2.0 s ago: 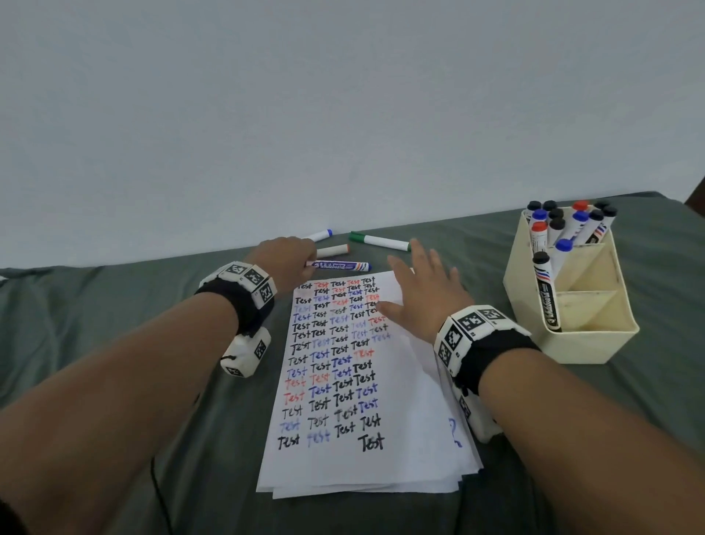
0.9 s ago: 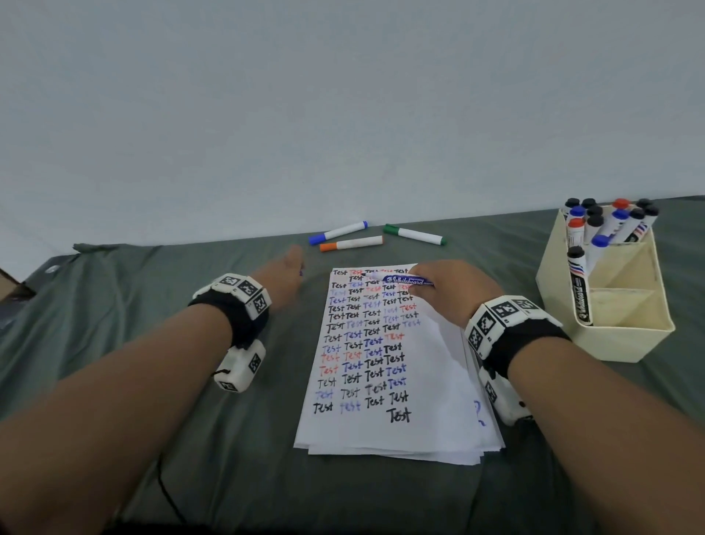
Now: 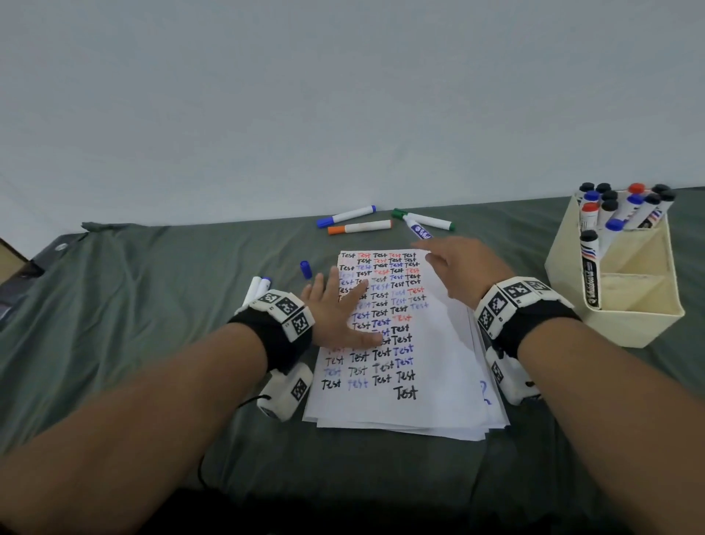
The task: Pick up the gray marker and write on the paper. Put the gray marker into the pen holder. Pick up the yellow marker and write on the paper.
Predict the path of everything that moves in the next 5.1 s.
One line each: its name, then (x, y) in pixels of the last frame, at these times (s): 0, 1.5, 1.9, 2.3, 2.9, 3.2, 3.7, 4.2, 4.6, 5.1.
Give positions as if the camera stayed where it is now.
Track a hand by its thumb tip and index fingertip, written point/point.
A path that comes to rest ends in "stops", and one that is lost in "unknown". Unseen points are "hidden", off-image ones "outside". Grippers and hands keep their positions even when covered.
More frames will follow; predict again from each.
blue marker with printed label: (420, 231) (455, 278) (458, 278) (454, 280) (459, 281) (460, 280) (464, 281) stops
right hand: (431, 252)/(412, 239) (423, 295)/(434, 291) (426, 292)/(439, 291) (425, 296)/(437, 295) (426, 294)/(438, 292) (428, 293)/(442, 291) (434, 293)/(445, 291) (440, 294)/(452, 290) (440, 293)/(450, 290) (435, 290)/(448, 290)

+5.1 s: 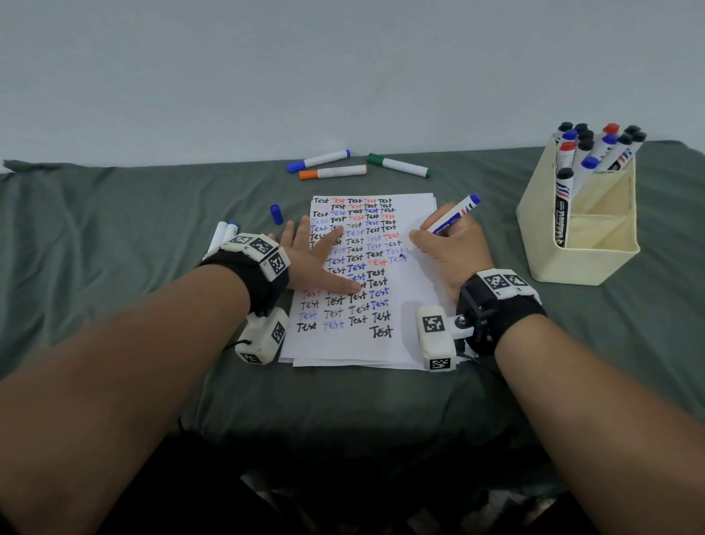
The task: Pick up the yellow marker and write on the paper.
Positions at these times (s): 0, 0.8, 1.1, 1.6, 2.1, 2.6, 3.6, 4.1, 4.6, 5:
blue marker with printed label: (444, 223) (449, 218) (439, 220) (429, 222) (420, 224) (431, 222) (587, 165) (577, 190) (569, 211) (569, 211)
small dark blue marker cap: (277, 214) (277, 214) (299, 212) (338, 210) (372, 218) (383, 225) (566, 222) hidden hidden hidden
left hand: (363, 288)/(339, 229) (356, 277)/(338, 229) (304, 215)/(304, 196) (332, 214)/(335, 210) (365, 216)/(373, 220) (377, 222)/(378, 224) (374, 278)/(350, 223) (376, 280)/(350, 225) (374, 279)/(350, 224) (366, 264)/(346, 228)
right hand: (412, 234)/(424, 233) (413, 220)/(427, 222) (427, 216)/(421, 214) (417, 220)/(421, 212) (412, 224)/(419, 216) (422, 216)/(430, 219) (576, 160)/(626, 66) (532, 187)/(550, 134) (391, 230)/(401, 183) (388, 245)/(397, 210)

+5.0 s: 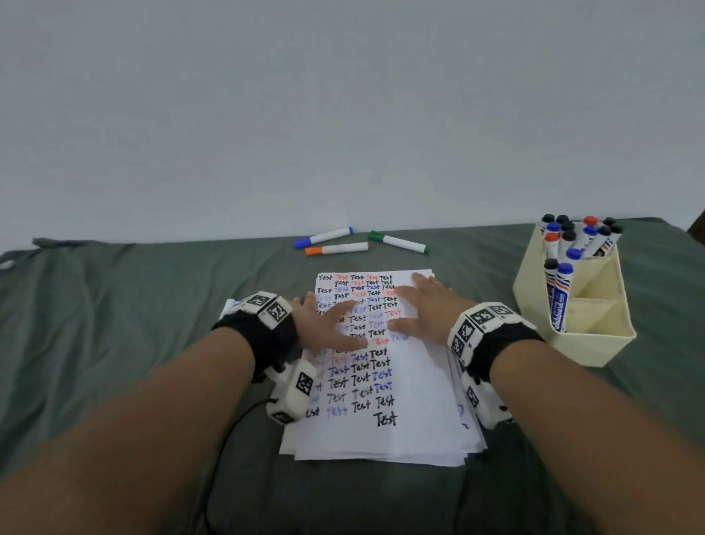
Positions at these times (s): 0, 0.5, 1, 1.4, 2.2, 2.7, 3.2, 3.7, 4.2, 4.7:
plain white marker with blue ends: (325, 236) (330, 234) (329, 246) (342, 248) (382, 281) (384, 277) (397, 255) (414, 261) (452, 311) (458, 315)
bright blue marker cap: (303, 243) hidden hidden hidden hidden (293, 304) (300, 334) stops
left hand: (369, 344)/(350, 304) (327, 254)/(319, 246) (323, 258)/(314, 247) (329, 254)/(326, 252) (326, 278)/(319, 257) (290, 309)/(301, 293) (367, 369)/(345, 307) (334, 342)/(320, 307) (335, 375)/(307, 346) (342, 379)/(309, 345)
right hand: (390, 322)/(398, 286) (387, 320)/(398, 287) (386, 317)/(398, 287) (387, 306)/(399, 259) (394, 289)/(400, 290) (395, 286)/(396, 278) (401, 282)/(384, 256) (413, 271)/(399, 250) (442, 320)/(434, 296) (444, 322)/(440, 298)

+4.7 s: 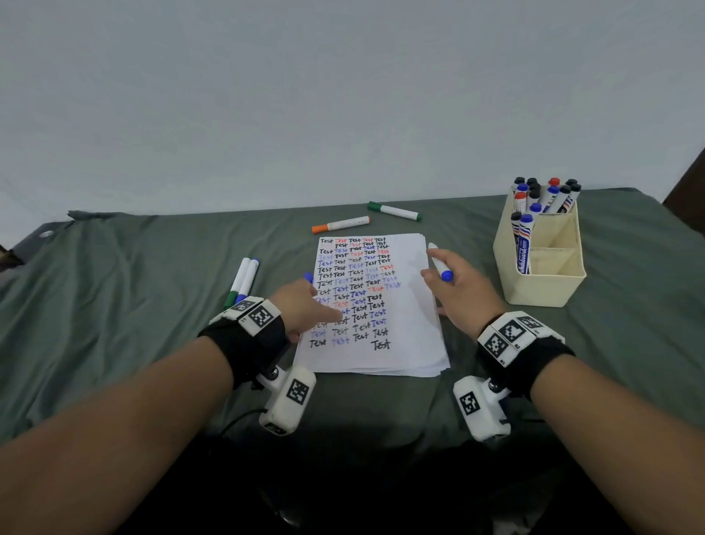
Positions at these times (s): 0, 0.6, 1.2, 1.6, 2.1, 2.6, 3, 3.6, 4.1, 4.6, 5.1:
bright blue marker cap: (310, 278) (310, 278) (310, 278) (310, 278) (310, 278) (310, 278) (310, 278) (310, 278) (310, 278) (310, 278) (339, 272)
left hand: (341, 316)/(314, 293) (342, 326)/(329, 301) (388, 338)/(379, 284) (388, 338)/(378, 285) (388, 339)/(378, 285) (388, 338)/(378, 285) (388, 338)/(379, 285) (388, 339)/(378, 285) (388, 339)/(378, 285) (387, 340)/(378, 286) (320, 279)/(319, 265)
right hand: (427, 268)/(425, 250) (428, 268)/(425, 251) (434, 248)/(435, 248) (416, 273)/(426, 267) (411, 279)/(423, 275) (416, 275)/(428, 273) (417, 274)/(429, 272) (420, 276)/(433, 275) (423, 277)/(435, 275) (426, 269)/(436, 268) (434, 261)/(428, 259)

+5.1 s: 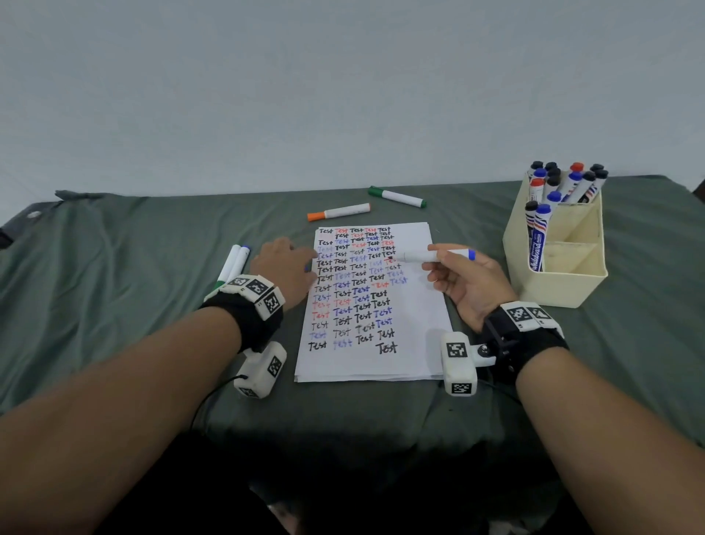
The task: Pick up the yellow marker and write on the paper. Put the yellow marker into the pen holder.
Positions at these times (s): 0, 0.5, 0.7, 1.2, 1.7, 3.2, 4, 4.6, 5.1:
plain white marker with blue ends: (434, 256) (424, 261) (421, 262) (412, 266) (412, 267) (215, 261) (220, 260) (219, 263) (219, 266)
bright blue marker cap: (327, 268) (360, 262) (370, 265) (376, 264) (376, 266) (199, 278) hidden hidden hidden
left hand: (314, 270)/(314, 255) (356, 268)/(371, 235) (371, 271)/(385, 240) (375, 266)/(378, 264) (379, 269)/(380, 268) (210, 273)/(211, 258) (227, 267)/(219, 254) (331, 223)/(328, 208) (327, 223)/(326, 221)
right hand: (438, 254)/(431, 251) (425, 264)/(425, 257) (423, 265)/(423, 258) (414, 271)/(416, 259) (412, 273)/(415, 260) (381, 294)/(386, 269) (400, 274)/(410, 248) (401, 272)/(417, 245) (401, 271)/(418, 246)

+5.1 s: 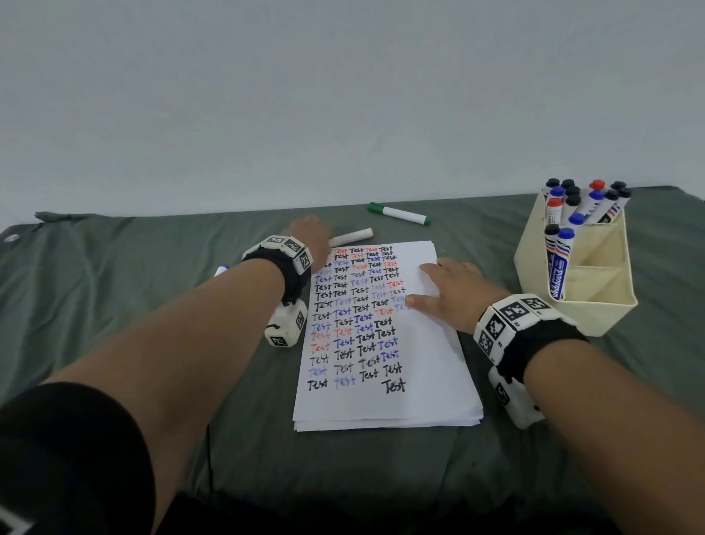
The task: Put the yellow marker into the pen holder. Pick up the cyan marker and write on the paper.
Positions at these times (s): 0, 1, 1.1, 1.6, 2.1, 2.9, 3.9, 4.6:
white marker with orange ends: (345, 238) (402, 275) (404, 277) (402, 283) (409, 280) (410, 280) (452, 267) (439, 290)
left hand: (326, 243)/(324, 240) (378, 277)/(390, 272) (379, 281)/(390, 281) (390, 289)/(388, 284) (320, 283)/(330, 262) (334, 296)/(332, 263) (373, 360)/(360, 293) (373, 361)/(360, 293)
right hand: (407, 297)/(423, 267) (408, 290)/(400, 255) (411, 286)/(409, 280) (409, 289)/(405, 285) (417, 285)/(421, 283) (417, 286)/(429, 290) (438, 257)/(430, 260) (413, 291)/(416, 294)

